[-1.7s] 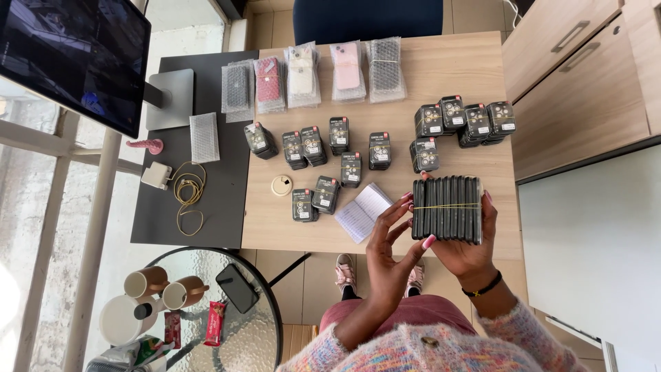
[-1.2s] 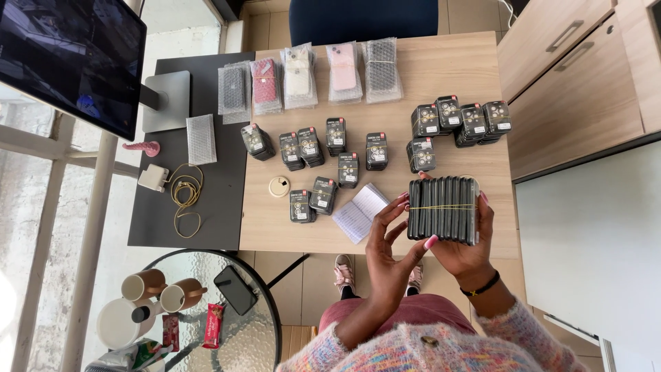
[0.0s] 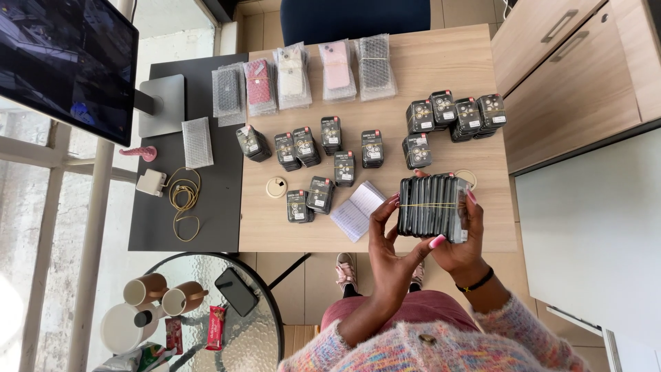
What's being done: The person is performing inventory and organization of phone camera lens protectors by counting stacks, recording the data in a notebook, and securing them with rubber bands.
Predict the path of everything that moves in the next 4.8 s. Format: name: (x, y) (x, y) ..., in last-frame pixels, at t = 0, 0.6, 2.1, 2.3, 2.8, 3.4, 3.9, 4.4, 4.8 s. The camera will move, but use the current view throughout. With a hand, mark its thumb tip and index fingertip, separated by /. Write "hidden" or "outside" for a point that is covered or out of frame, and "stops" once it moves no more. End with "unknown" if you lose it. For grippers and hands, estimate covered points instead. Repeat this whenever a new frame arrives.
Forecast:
banded stack of lens protectors: (432, 207) (404, 198) (396, 159) (392, 158) (387, 162) stops
orange pen: hidden (467, 218) (467, 218) (467, 218) (467, 218) (433, 240) (389, 227) stops
left hand: (436, 239)/(397, 201) (369, 234)/(364, 218) (339, 253)/(348, 230) (340, 252)/(349, 229) (338, 257)/(349, 228) (337, 254)/(348, 228) stops
right hand: (469, 193)/(443, 177) (409, 193)/(415, 169) (392, 156)/(412, 142) (398, 151)/(402, 142) (491, 201)/(490, 192) (423, 238)/(426, 240) (364, 234)/(374, 230) stops

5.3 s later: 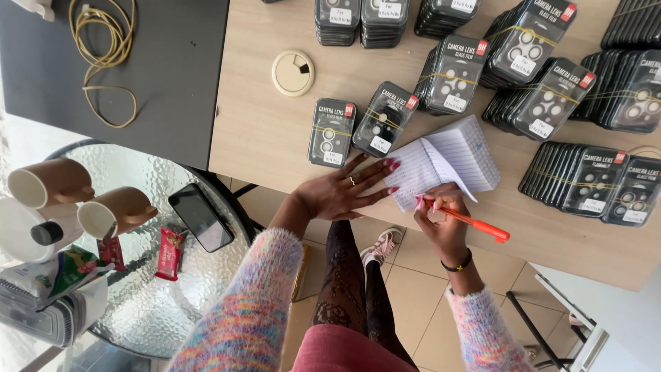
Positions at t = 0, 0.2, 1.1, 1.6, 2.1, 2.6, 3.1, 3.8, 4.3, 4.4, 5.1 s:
banded stack of lens protectors: (623, 91) (623, 91) (623, 91) (623, 91) (623, 91) (627, 93) outside outside outside outside outside
orange pen: (466, 219) (467, 217) (473, 216) (470, 218) outside outside hidden hidden hidden hidden hidden
small lined notebook: (441, 162) (440, 163) (439, 160) (440, 159) (431, 161) (416, 168) stops
left hand: (368, 216)/(394, 190) (369, 215)/(395, 190) (369, 214)/(394, 189) (368, 214)/(395, 188) (366, 218)/(399, 188) (369, 221)/(402, 189) (380, 248)/(403, 208) outside outside outside outside
right hand: (420, 200)/(438, 206) (419, 200)/(438, 206) (422, 199)/(441, 205) (424, 197)/(441, 205) outside/(660, 209) (601, 102)/outside outside outside outside outside outside

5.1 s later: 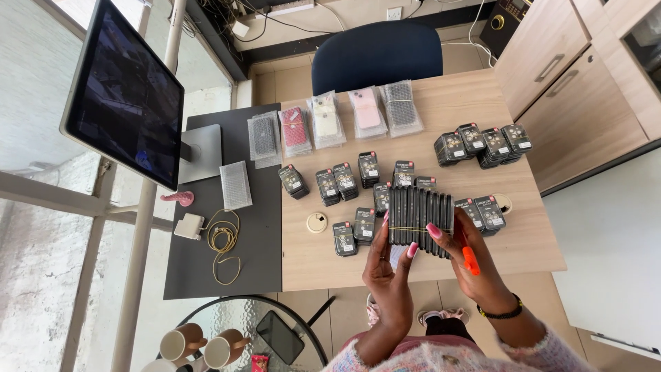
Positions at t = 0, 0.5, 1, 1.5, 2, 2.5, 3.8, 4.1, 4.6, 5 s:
banded stack of lens protectors: (420, 220) (418, 219) (417, 219) (421, 217) (455, 184) stops
orange pen: (469, 256) (470, 257) (468, 257) (468, 251) (461, 187) (443, 263) (443, 252) stops
small lined notebook: (399, 256) (399, 256) (399, 256) (399, 256) (399, 256) (417, 248) (414, 237) (414, 237) stops
left hand: (413, 249)/(386, 225) (422, 249)/(385, 221) (428, 250)/(383, 220) (439, 252)/(392, 218) (387, 276)/(389, 251) (383, 272)/(389, 251) (381, 267)/(393, 254) stops
right hand: (431, 232)/(436, 217) (435, 230)/(443, 226) (435, 230)/(448, 229) (442, 228)/(450, 216) (447, 184)/(468, 176) (417, 253)/(413, 257) (413, 262)/(420, 259) stops

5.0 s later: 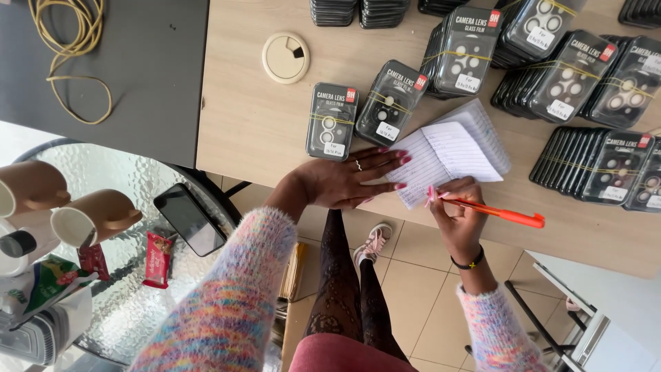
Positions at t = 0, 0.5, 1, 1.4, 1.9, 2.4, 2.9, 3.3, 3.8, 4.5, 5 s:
banded stack of lens protectors: (641, 12) (641, 12) (641, 12) (641, 12) (641, 12) (641, 12) (641, 12) (641, 12) outside outside hidden
orange pen: (490, 211) (496, 200) (484, 182) (480, 194) (479, 200) (487, 212) (595, 285) outside outside hidden hidden
small lined notebook: (447, 153) (445, 154) (440, 158) (430, 173) (426, 175) stops
left hand: (375, 198)/(406, 186) (375, 198)/(406, 186) (373, 200)/(405, 186) (361, 196)/(397, 175) (362, 193)/(398, 173) (350, 217)/(386, 178) (405, 248)/(412, 219) (440, 219)/(443, 196) (470, 225)/(474, 203) unknown
right hand: (430, 194)/(445, 198) (431, 195)/(447, 196) (470, 159)/(483, 143) (465, 172)/(489, 165) (468, 175)/(489, 175) (473, 191)/(489, 190) (579, 260)/(604, 262) outside (648, 31)/outside unknown

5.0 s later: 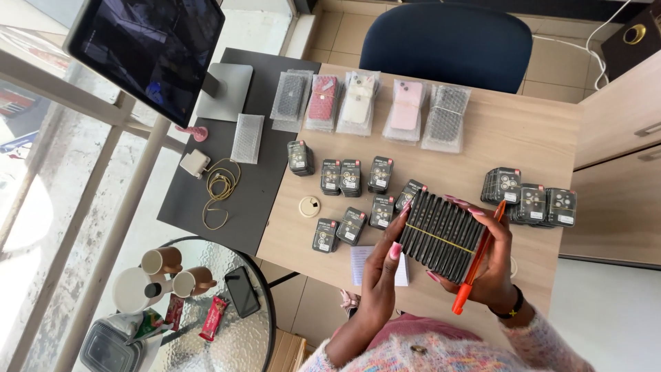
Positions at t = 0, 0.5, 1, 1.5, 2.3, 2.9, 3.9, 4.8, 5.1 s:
banded stack of lens protectors: (442, 237) (440, 232) (439, 232) (437, 233) (434, 233) (432, 233) (468, 171) stops
orange pen: (479, 257) (479, 253) (479, 252) (477, 253) (472, 255) (469, 256) (474, 170) (427, 297) (420, 291)
left hand: (397, 246)/(406, 214) (409, 244)/(406, 208) (417, 248)/(404, 208) (421, 250)/(404, 209) (434, 264)/(399, 211) (444, 273)/(400, 209) (372, 289)/(387, 273) (361, 278)/(374, 269) (360, 287)/(375, 271)
right hand: (433, 275)/(476, 216) (433, 272)/(476, 211) (432, 270)/(474, 211) (430, 270)/(472, 212) (428, 271)/(468, 213) (432, 279)/(467, 211) (467, 194)/(470, 150) (416, 293)/(394, 304) (407, 280)/(392, 283)

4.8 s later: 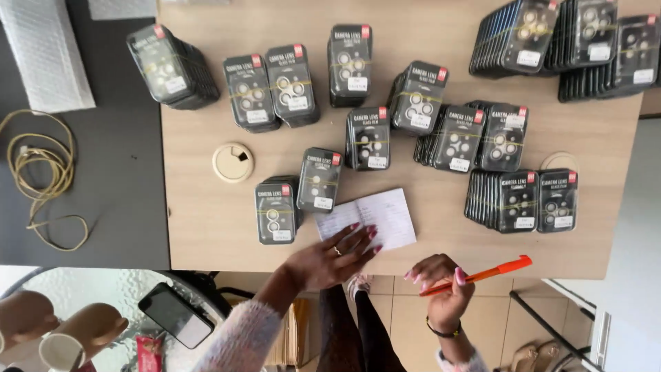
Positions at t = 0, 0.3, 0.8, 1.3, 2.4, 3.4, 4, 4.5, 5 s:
banded stack of lens protectors: (585, 34) (585, 34) (585, 34) (585, 34) (585, 34) (585, 34) (585, 34) (561, 33) outside
orange pen: (478, 276) (468, 272) (433, 228) (420, 239) (425, 237) (443, 223) outside (572, 39) outside
left hand: (363, 268)/(380, 252) (363, 278)/(381, 251) (360, 271)/(376, 254) (362, 268)/(375, 253) (360, 268)/(373, 252) (359, 268)/(376, 253) (361, 275)/(380, 252) (415, 281)/(400, 242) outside
right hand: (459, 274)/(425, 296) (442, 260)/(416, 266) (380, 218)/(391, 217) (378, 218)/(384, 220) (382, 215)/(388, 216) (388, 218)/(401, 217) outside/(624, 170) (565, 62)/outside unknown

